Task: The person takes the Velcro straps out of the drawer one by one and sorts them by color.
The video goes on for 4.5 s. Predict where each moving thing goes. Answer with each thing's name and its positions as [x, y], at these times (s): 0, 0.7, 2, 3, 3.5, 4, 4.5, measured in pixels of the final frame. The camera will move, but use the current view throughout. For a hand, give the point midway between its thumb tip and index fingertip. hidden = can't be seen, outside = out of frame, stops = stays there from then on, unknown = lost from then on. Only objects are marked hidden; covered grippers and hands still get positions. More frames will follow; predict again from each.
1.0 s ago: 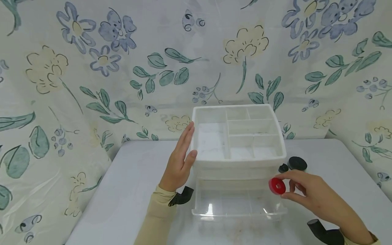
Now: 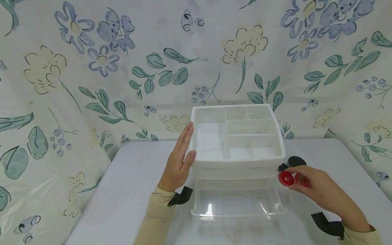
right hand: [275, 180] [275, 179] [276, 183] [276, 185] [277, 179] [269, 177] [259, 185]

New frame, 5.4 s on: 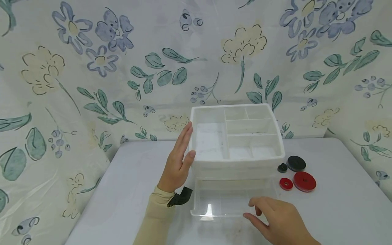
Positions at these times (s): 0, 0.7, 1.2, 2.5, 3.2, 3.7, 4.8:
clear plastic drawer: [236, 200] [236, 200] [236, 200] [235, 193] [235, 187] [235, 185] [234, 184]
right hand: [237, 211] [226, 223] [226, 223] [225, 210] [224, 197] [222, 192] [220, 186]

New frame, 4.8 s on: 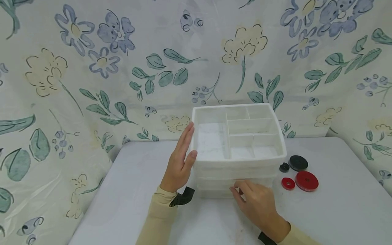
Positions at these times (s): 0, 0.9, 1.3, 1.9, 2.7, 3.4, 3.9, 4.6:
right hand: [222, 186] [219, 203] [217, 203] [217, 204] [219, 196] [220, 196] [221, 201] [221, 211]

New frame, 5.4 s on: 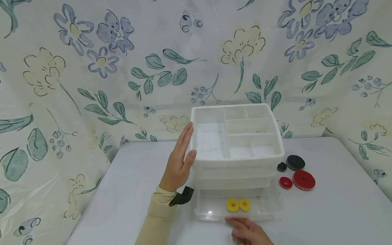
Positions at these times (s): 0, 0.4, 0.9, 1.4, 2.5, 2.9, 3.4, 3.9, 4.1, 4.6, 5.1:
right hand: [218, 220] [217, 223] [212, 225] [218, 212] [229, 193] [230, 192] [230, 197] [231, 203] [232, 204] [233, 205] [234, 207]

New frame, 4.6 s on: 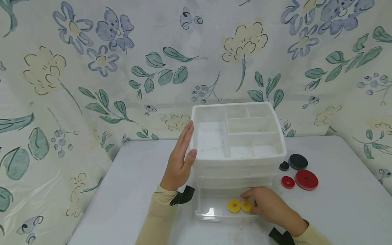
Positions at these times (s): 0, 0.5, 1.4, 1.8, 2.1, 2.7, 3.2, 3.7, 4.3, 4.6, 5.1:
yellow Velcro roll: [247, 206] [246, 205] [248, 205] [252, 203] [254, 202] [263, 199] [275, 201] [285, 199] [292, 198] [293, 200] [294, 202]
right hand: [234, 205] [235, 206] [236, 206] [240, 204] [244, 204] [252, 201] [263, 202] [273, 201] [279, 200] [281, 201] [281, 203]

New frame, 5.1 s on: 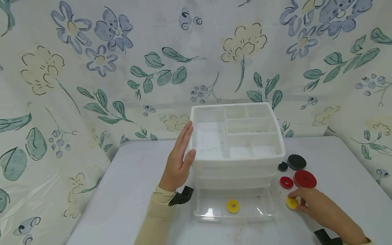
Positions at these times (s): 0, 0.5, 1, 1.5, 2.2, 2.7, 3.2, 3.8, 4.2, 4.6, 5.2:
right hand: [279, 204] [279, 205] [278, 202] [271, 201] [252, 200] [239, 201] [228, 203] [223, 203] [221, 204] stops

